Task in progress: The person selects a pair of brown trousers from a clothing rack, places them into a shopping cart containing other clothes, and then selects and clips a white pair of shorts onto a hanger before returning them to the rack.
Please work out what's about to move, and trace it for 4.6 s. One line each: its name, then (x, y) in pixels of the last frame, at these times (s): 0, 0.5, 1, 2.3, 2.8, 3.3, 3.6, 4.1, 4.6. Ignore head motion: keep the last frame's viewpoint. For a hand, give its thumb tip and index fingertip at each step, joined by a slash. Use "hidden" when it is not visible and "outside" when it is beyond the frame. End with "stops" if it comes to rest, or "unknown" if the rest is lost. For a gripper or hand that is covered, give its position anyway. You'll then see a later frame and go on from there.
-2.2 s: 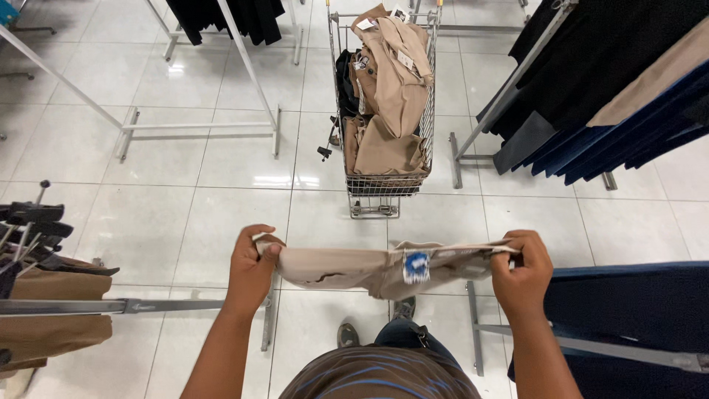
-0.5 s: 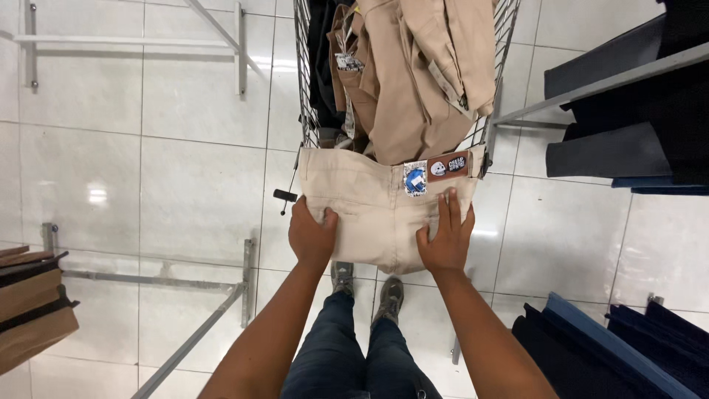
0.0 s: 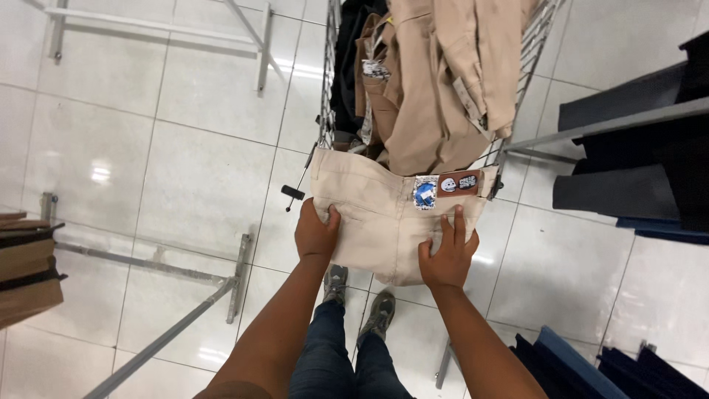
light beige shorts with tags: (393, 219) (388, 217) (394, 211) (395, 219) (367, 212) (385, 222) stops
black clip hanger: (308, 161) (308, 161) (298, 165) (308, 150) (268, 166) (426, 237) (425, 233) (420, 232) (399, 256)
right hand: (431, 241)/(443, 218) (425, 246)/(428, 227) (282, 178)/(276, 165) (311, 129)/(316, 136) (327, 172)/(357, 178) (460, 208)/(475, 177) (449, 263)/(491, 250) (462, 263)/(473, 259) (450, 240)/(446, 232)

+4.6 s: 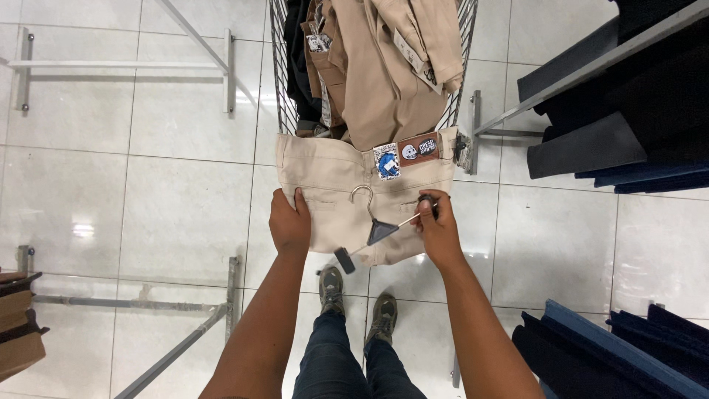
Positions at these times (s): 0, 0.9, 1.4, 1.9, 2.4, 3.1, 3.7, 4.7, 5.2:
black clip hanger: (381, 232) (378, 245) (378, 245) (378, 240) (378, 239) (380, 238) (379, 240) (496, 294) (465, 283)
left hand: (297, 191)/(288, 197) (297, 191)/(287, 196) (296, 189)/(287, 196) (297, 189)/(289, 195) (298, 189)/(288, 195) (298, 188)/(286, 199) (388, 180)/(398, 158) (435, 167)/(433, 163) (429, 179)/(437, 161)
right hand: (426, 200)/(422, 195) (418, 230)/(417, 210) (416, 229)/(423, 217) (401, 208)/(403, 198) (404, 199)/(410, 198) (403, 202)/(408, 200) (410, 200)/(411, 198) (589, 316)/(553, 297) (527, 288)/(521, 278)

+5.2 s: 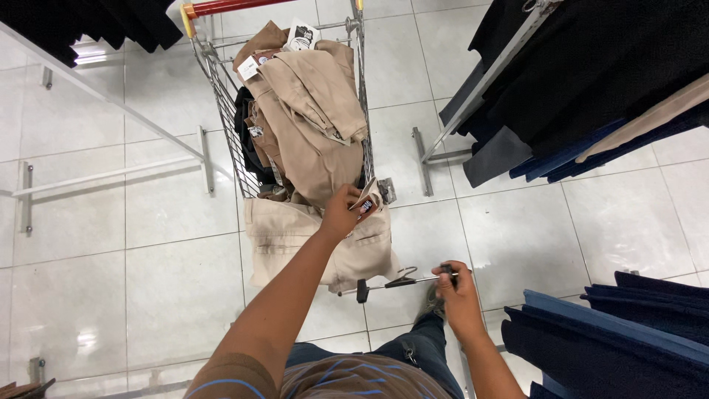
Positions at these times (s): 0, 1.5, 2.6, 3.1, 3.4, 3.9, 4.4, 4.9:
light beige shorts with tags: (321, 242) (308, 254) (308, 251) (311, 249) (310, 247) (308, 249) (311, 255) (321, 247)
black clip hanger: (401, 282) (333, 220) (315, 223) (314, 218) (316, 215) (310, 211) (319, 213) (337, 211)
left hand: (359, 210)/(361, 196) (360, 235)/(359, 233) (360, 222)/(358, 215) (362, 218)/(356, 214) (364, 216)/(355, 214) (352, 213)/(347, 216) (333, 242)/(331, 223) (272, 215)/(254, 204)
right hand: (443, 273)/(442, 267) (368, 232)/(373, 219) (352, 203)/(356, 198) (353, 204)/(358, 197) (355, 203)/(359, 196) (350, 215)/(352, 200) (366, 212)/(362, 201) (379, 224)/(378, 212)

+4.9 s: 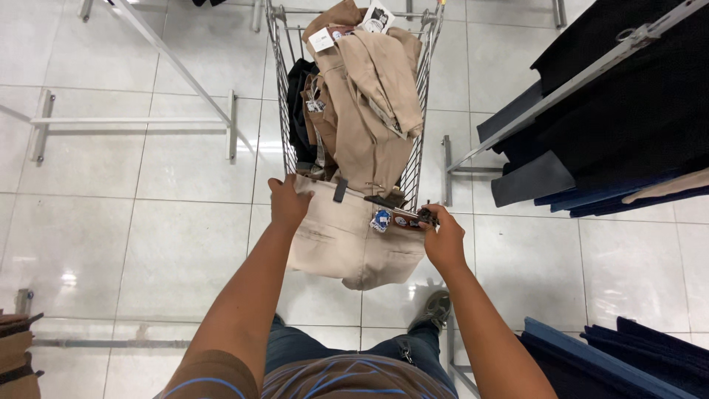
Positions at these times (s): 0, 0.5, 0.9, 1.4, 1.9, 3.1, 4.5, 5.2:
light beige shorts with tags: (357, 235) (346, 250) (345, 259) (339, 258) (341, 259) (352, 256) (344, 305) (344, 304)
black clip hanger: (382, 202) (366, 227) (368, 230) (366, 227) (355, 217) (346, 220) (354, 259) (299, 266)
left hand: (311, 192)/(294, 178) (291, 223)/(288, 213) (292, 229)/(292, 224) (291, 230)/(292, 226) (298, 233)/(300, 228) (302, 239)/(294, 222) (331, 267)/(332, 250) (322, 267)/(294, 280)
right hand: (424, 223)/(424, 211) (396, 253)/(398, 230) (321, 238)/(332, 226) (329, 237)/(327, 219) (322, 219)/(323, 210) (397, 222)/(396, 196) (395, 252)/(390, 259) (459, 228)/(453, 230)

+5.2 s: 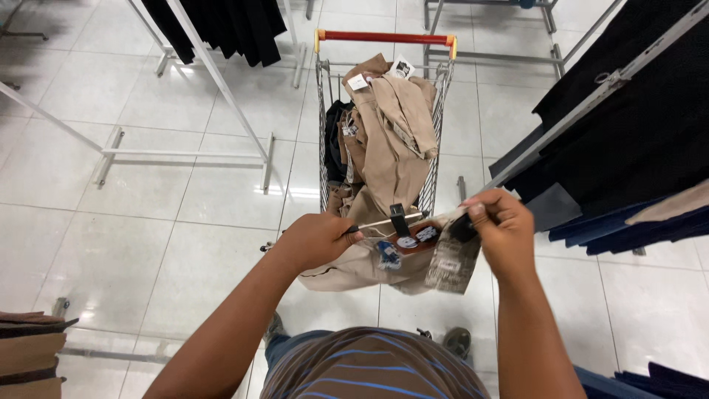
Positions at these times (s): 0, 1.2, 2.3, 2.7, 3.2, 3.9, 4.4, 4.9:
light beige shorts with tags: (379, 260) (395, 254) (388, 249) (387, 245) (379, 237) (371, 235) (376, 246) (374, 247)
black clip hanger: (343, 231) (359, 233) (366, 210) (353, 205) (347, 196) (360, 223) (341, 208) (352, 230)
left hand: (362, 231)/(338, 244) (376, 227)/(380, 215) (377, 216)/(375, 202) (365, 209)/(361, 192) (385, 191)/(381, 173) (401, 246)/(409, 224) (377, 226)/(378, 207) (350, 239)/(344, 215)
right hand: (472, 203)/(468, 203) (461, 207)/(453, 207) (458, 203)/(451, 203) (468, 193)/(461, 192) (445, 178)/(442, 176) (416, 230)/(405, 223) (431, 231)/(443, 219) (378, 235)/(380, 219)

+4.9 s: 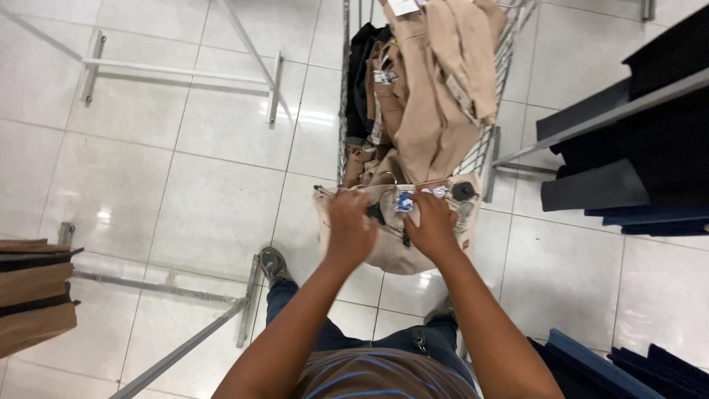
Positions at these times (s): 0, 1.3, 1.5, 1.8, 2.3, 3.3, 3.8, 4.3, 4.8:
light beige shorts with tags: (397, 227) (392, 238) (395, 237) (400, 234) (387, 230) (386, 232) (433, 251) (466, 380) outside
black clip hanger: (374, 211) (371, 159) (347, 181) (333, 182) (285, 140) (307, 166) stops
left hand: (371, 220)/(367, 193) (328, 244)/(336, 238) (314, 234)/(312, 219) (308, 191)/(310, 184) (266, 135)/(279, 147) (303, 189)/(315, 194) (400, 257)/(392, 252) outside outside
right hand: (404, 218)/(409, 198) (434, 125)/(407, 117) (387, 175)/(381, 165) (369, 176)/(364, 170) (395, 236)/(391, 218) (397, 239)/(394, 221) (425, 298)/(420, 270) outside/(457, 379) outside

